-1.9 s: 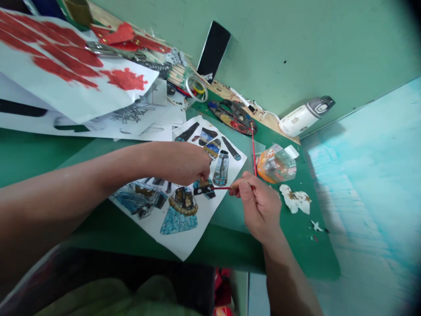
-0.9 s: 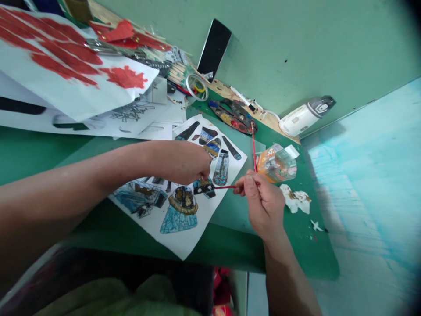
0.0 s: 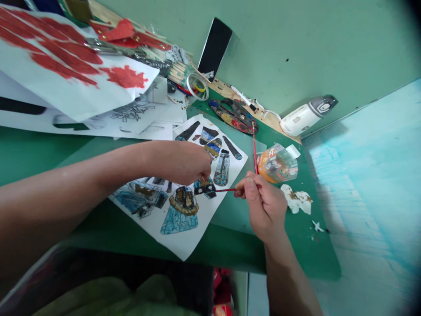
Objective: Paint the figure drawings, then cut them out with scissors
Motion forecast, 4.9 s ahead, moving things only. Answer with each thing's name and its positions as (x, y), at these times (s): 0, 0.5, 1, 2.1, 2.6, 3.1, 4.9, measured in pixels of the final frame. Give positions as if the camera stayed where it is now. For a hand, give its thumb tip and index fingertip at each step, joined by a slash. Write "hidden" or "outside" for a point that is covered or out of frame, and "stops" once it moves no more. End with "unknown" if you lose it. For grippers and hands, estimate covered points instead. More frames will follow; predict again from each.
red paintbrush: (234, 190) (233, 191) (239, 187) (261, 189) (262, 190) hidden (260, 187)
thin wooden stick: (210, 180) (210, 181) (210, 180) (213, 133) (208, 128) (203, 121) (201, 125)
left hand: (197, 175)/(201, 186) (196, 174)/(203, 185) (198, 173)/(204, 185) (206, 130)/(212, 133) (202, 128)/(206, 131) (195, 118)/(200, 122) (199, 126)/(189, 133)
right hand: (247, 183)/(236, 195) (246, 184)/(235, 196) (258, 178)/(242, 190) (288, 183)/(275, 192) (276, 178)/(277, 189) unknown

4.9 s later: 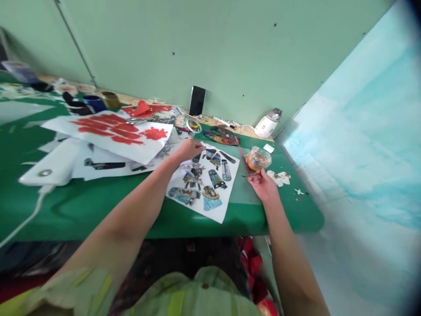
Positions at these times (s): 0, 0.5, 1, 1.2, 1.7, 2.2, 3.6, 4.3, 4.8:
red paintbrush: (253, 176) (252, 174) (251, 175) (250, 175) (246, 174) (244, 175) (238, 190) (233, 194) (233, 185)
thin wooden stick: (206, 148) (209, 153) (209, 154) (209, 154) (209, 155) (211, 158) stops
left hand: (205, 149)/(200, 155) (206, 154)/(205, 159) (206, 155)/(205, 159) (206, 155)/(206, 159) (206, 157)/(207, 159) (206, 160)/(209, 162) (207, 163)/(210, 162) stops

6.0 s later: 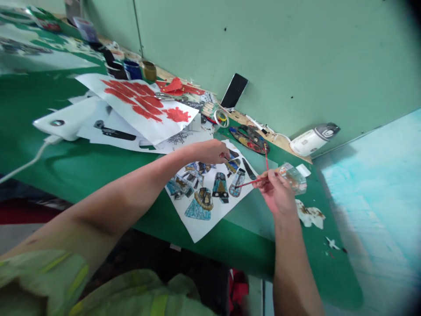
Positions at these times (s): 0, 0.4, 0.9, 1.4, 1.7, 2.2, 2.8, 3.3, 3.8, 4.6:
red paintbrush: (253, 182) (260, 179) (261, 176) (262, 173) (266, 166) (270, 171) (262, 148) (203, 178) (210, 170) (286, 146)
left hand: (226, 161)/(229, 160) (225, 159)/(228, 161) (225, 163)/(228, 163) (227, 154)/(228, 158) (226, 148)/(227, 152) (222, 153)/(222, 156) (221, 156)/(223, 159) (220, 156)/(220, 161) (220, 157)/(222, 160) (220, 152)/(221, 156)
right hand: (270, 171)/(263, 177) (280, 168)/(273, 176) (283, 168)/(274, 175) (283, 168)/(274, 173) (284, 168)/(280, 171) (289, 167)/(280, 173) (283, 137)/(274, 147) (212, 166)/(209, 173) (227, 157)/(224, 164) (301, 148)/(290, 148)

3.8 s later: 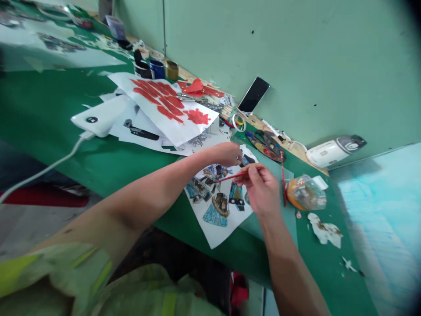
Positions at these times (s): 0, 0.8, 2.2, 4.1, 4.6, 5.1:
red paintbrush: (232, 176) (309, 157) (323, 191) (282, 146) (275, 145) (277, 148)
right hand: (252, 166)/(247, 172) (327, 161)/(314, 160) (310, 185)/(315, 194) (292, 143)/(282, 146) (280, 143)/(272, 147) (283, 144)/(273, 149)

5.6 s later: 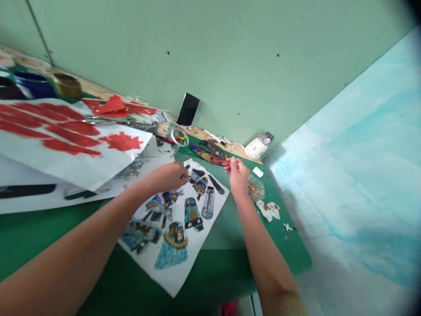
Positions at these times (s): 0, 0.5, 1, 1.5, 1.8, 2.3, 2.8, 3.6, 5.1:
red paintbrush: (224, 161) (203, 215) (180, 225) (174, 232) (172, 232) (172, 233) (171, 235) (173, 233) (195, 209)
right hand: (234, 156)/(228, 162) (222, 192)/(215, 203) (196, 209)/(188, 217) (188, 218)/(179, 230) (186, 220)/(177, 233) (187, 219)/(178, 231) (186, 221)/(178, 233) (186, 223)/(177, 234) (210, 194)/(203, 201)

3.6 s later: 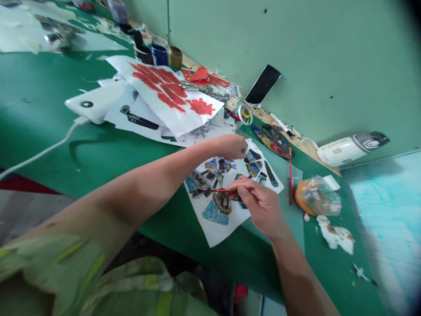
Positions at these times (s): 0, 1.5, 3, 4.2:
red paintbrush: (225, 190) (248, 180) (246, 178) (258, 211)
right hand: (239, 188)/(228, 193) (270, 171)/(259, 177) (272, 171)/(261, 176) (287, 212)/(273, 215)

